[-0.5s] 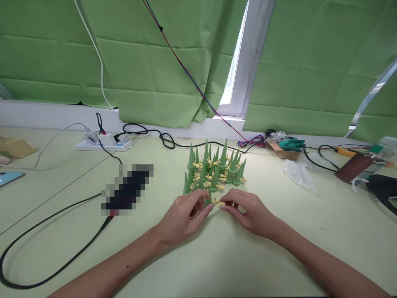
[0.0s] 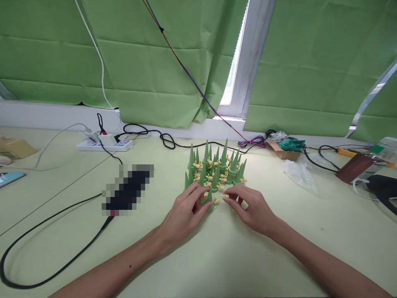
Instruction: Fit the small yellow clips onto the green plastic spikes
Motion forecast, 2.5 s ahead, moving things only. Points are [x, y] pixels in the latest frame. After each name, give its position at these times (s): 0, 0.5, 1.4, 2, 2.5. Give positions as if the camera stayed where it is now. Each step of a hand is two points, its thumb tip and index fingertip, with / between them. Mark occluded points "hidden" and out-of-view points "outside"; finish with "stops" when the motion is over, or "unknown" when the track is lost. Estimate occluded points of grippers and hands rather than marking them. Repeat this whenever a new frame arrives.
small yellow clip: [226, 196] [227, 194] [225, 196] [225, 198] [221, 204]
left hand: [209, 202]/[212, 194] [212, 208]/[212, 211] [218, 208]/[215, 211] [215, 201]/[212, 202] [215, 201]/[214, 206]
right hand: [227, 198]/[225, 199] [228, 196]/[226, 196] [227, 197]/[225, 197] [227, 199]/[225, 201] [223, 205]/[219, 205]

